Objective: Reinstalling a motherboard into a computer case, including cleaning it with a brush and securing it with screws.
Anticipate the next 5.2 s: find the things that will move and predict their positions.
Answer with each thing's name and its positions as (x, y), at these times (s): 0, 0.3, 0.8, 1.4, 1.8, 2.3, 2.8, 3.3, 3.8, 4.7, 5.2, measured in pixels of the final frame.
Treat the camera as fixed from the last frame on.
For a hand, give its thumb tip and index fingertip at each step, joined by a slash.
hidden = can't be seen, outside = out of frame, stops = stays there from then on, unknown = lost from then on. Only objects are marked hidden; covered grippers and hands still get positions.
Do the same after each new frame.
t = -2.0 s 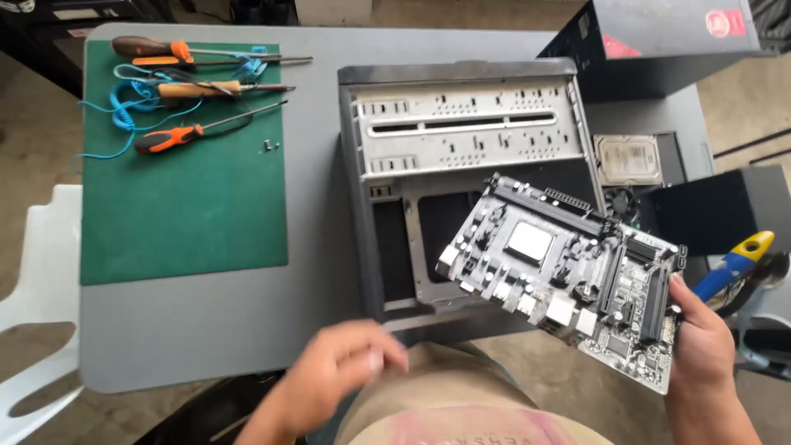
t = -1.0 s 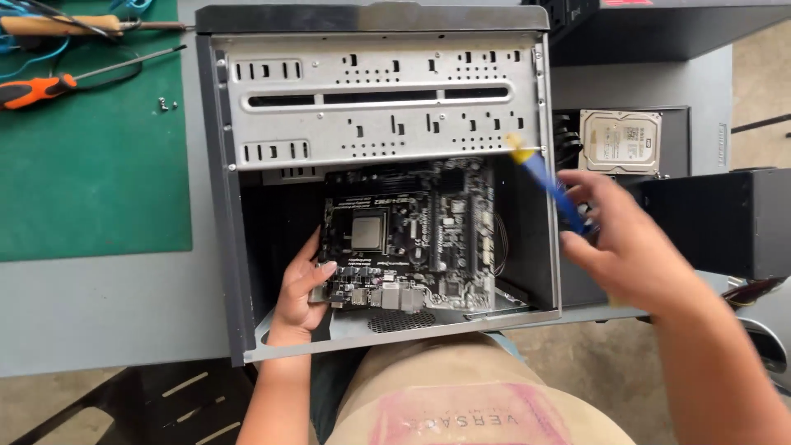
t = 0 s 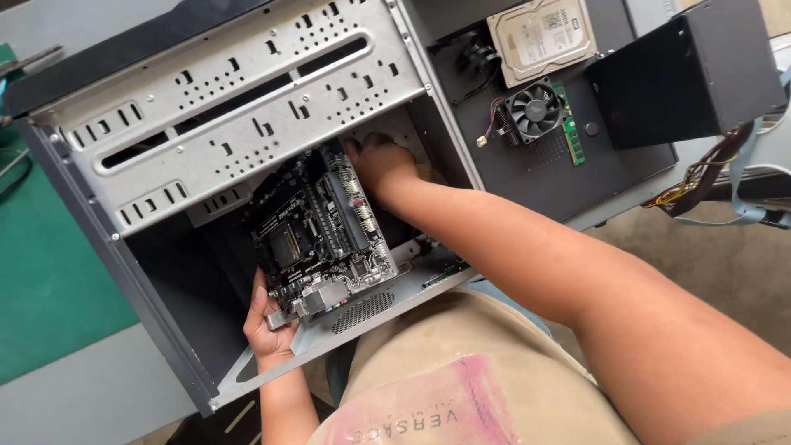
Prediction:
black motherboard: (321, 237) (323, 231) (332, 230) (333, 234) (334, 234) (321, 234) (327, 223) (312, 227) stops
blue and yellow brush: hidden hidden hidden (436, 228) (439, 233) (439, 238) (421, 244) (550, 88) (461, 151) hidden hidden
bundle of thin case wires: (402, 206) (400, 199) (405, 199) (415, 199) (416, 197) (419, 198) (412, 197) (417, 206) (417, 206) (424, 198) (407, 209)
left hand: (261, 289)/(259, 261) (271, 288)/(259, 257) (283, 289)/(262, 259) (283, 290)/(256, 262) (285, 289)/(255, 262) (273, 293)/(240, 268) (288, 272)/(246, 249) (273, 276)/(238, 255) stops
right hand: (370, 170)/(357, 140) (419, 183)/(411, 182) (429, 193)/(421, 188) (460, 188)/(456, 197) (472, 190)/(461, 198) (474, 193)/(464, 196) (459, 210)/(455, 217) (569, 126)/(566, 117) (460, 167)/(437, 162) (443, 238)/(437, 230) (452, 244)/(422, 219)

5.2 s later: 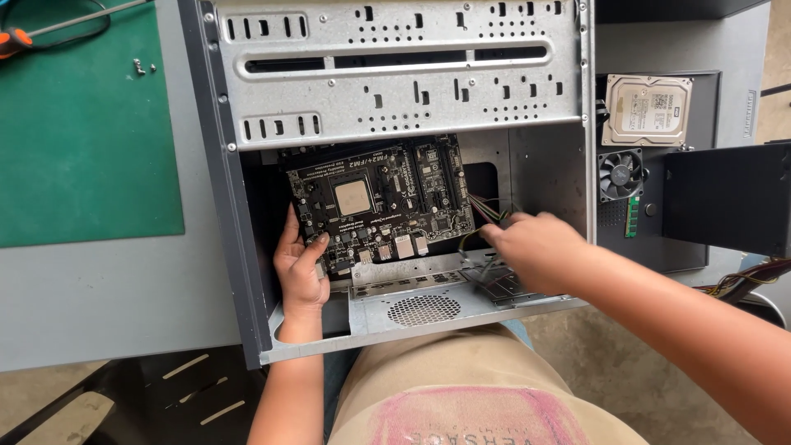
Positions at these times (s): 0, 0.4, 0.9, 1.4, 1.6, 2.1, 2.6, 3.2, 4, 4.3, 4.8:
black motherboard: (378, 200) (395, 201) (417, 211) (422, 220) (421, 220) (418, 217) (421, 222) (423, 223) stops
bundle of thin case wires: (489, 220) (560, 202) (462, 152) (443, 158) (447, 161) (440, 159) (441, 161) (442, 167) (571, 222) (587, 228) (540, 187)
left hand: (325, 235)/(292, 203) (338, 233)/(313, 195) (362, 234)/(338, 196) (361, 247)/(347, 219) (357, 245)/(345, 218) (357, 248)/(343, 223) (358, 252)/(343, 228) (355, 249)/(344, 230) (321, 369)/(321, 350) (441, 310)/(413, 311) (553, 201)/(538, 198)
right hand: (522, 268)/(496, 234) (604, 218)/(622, 222) (473, 161)/(471, 149) (449, 165)/(450, 159) (452, 164)/(451, 161) (453, 160)/(448, 162) (453, 160)/(444, 162) (444, 172)/(451, 170) (635, 258)/(601, 255) (630, 233)/(600, 244) (617, 219)/(609, 170)

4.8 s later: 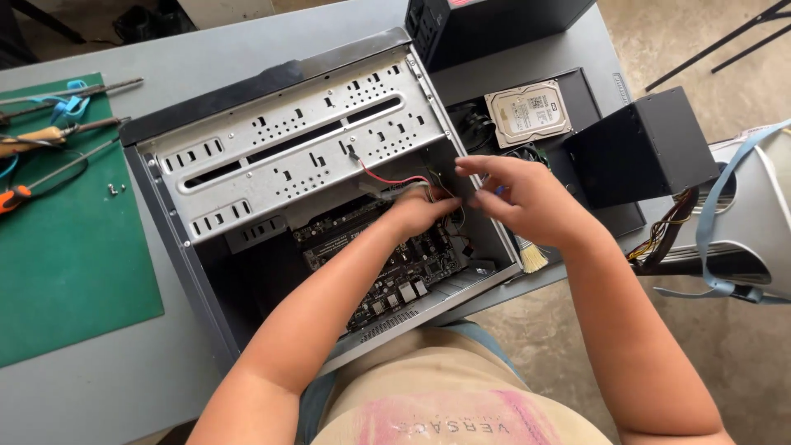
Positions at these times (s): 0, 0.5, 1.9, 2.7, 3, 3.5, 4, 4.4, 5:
bundle of thin case wires: (435, 192) (423, 206) (420, 205) (425, 199) (416, 198) (395, 210) (387, 185) (382, 186) (379, 194)
left hand: (465, 199)/(458, 202) (426, 200)/(434, 209) (402, 213)/(388, 200) (405, 174)/(403, 179) (388, 206)/(386, 210) (383, 219)/(386, 194) (315, 231)/(324, 215) (313, 241)/(320, 226) (312, 244)/(320, 233)
right hand: (483, 193)/(460, 161) (452, 192)/(448, 199) (466, 242)/(468, 240) (460, 251)/(465, 253) (452, 246)/(457, 252) (389, 241)/(413, 244) (396, 218)/(378, 192) (394, 218)/(373, 191) (396, 203)/(370, 191)

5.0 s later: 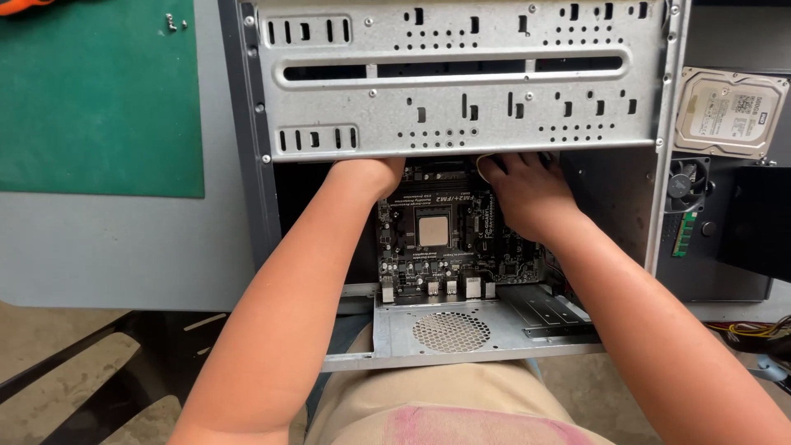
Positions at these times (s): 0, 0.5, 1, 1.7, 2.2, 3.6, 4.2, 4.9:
open computer case: (451, 158) (451, 158) (451, 158) (451, 158) (451, 158) (454, 175) (449, 186) (428, 230)
bundle of thin case wires: (484, 166) (487, 165) (486, 163) (487, 162) (486, 162) (568, 217) stops
left hand: (385, 193)/(396, 181) (380, 193)/(391, 181) (374, 192)/(385, 182) (370, 189)/(379, 181) (370, 188)/(378, 183) (288, 280)/(240, 226) (291, 277)/(239, 224) (189, 203)/(213, 194)
right hand: (510, 194)/(481, 163) (509, 195)/(486, 165) (517, 193)/(484, 164) (507, 189)/(475, 166) (507, 187)/(479, 170) (625, 272)/(656, 231) (726, 242)/(717, 242) (595, 306)/(601, 309)

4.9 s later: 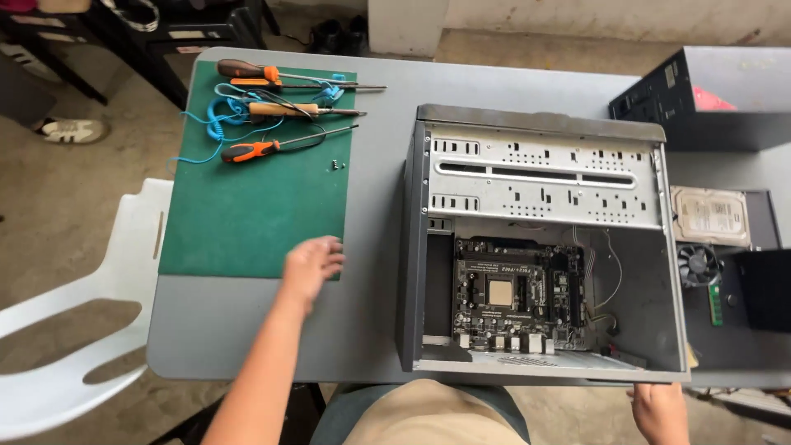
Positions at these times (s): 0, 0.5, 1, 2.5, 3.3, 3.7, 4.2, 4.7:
long clear-handled screwdriver: hidden hidden hidden (577, 442) (598, 433) (659, 374) (521, 236) (519, 232)
small silver screw: hidden (328, 161) (349, 198) (408, 376) (409, 350) (469, 285) (456, 245) (461, 246)
left hand: (325, 241)/(337, 239) (331, 167)/(324, 166) (343, 193)/(343, 193) (405, 377)/(404, 366) (410, 359)/(410, 335) (463, 316)/(439, 237) (419, 294)/(421, 221) (422, 294)/(422, 221)

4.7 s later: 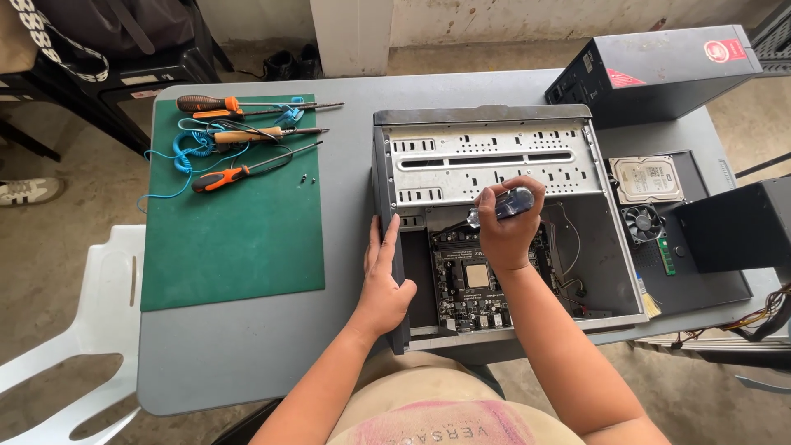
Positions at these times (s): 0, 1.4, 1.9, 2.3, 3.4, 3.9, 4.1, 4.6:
long clear-handled screwdriver: (482, 215) (479, 213) (476, 213) (466, 212) (470, 221) (467, 210) (463, 216) (462, 210)
right hand: (487, 188)/(506, 187) (483, 185)/(503, 186) (476, 188)/(504, 182) (475, 213)/(483, 189) (480, 210)/(497, 200) (475, 212)/(482, 191) (468, 202)/(492, 199) (465, 208)/(475, 189)

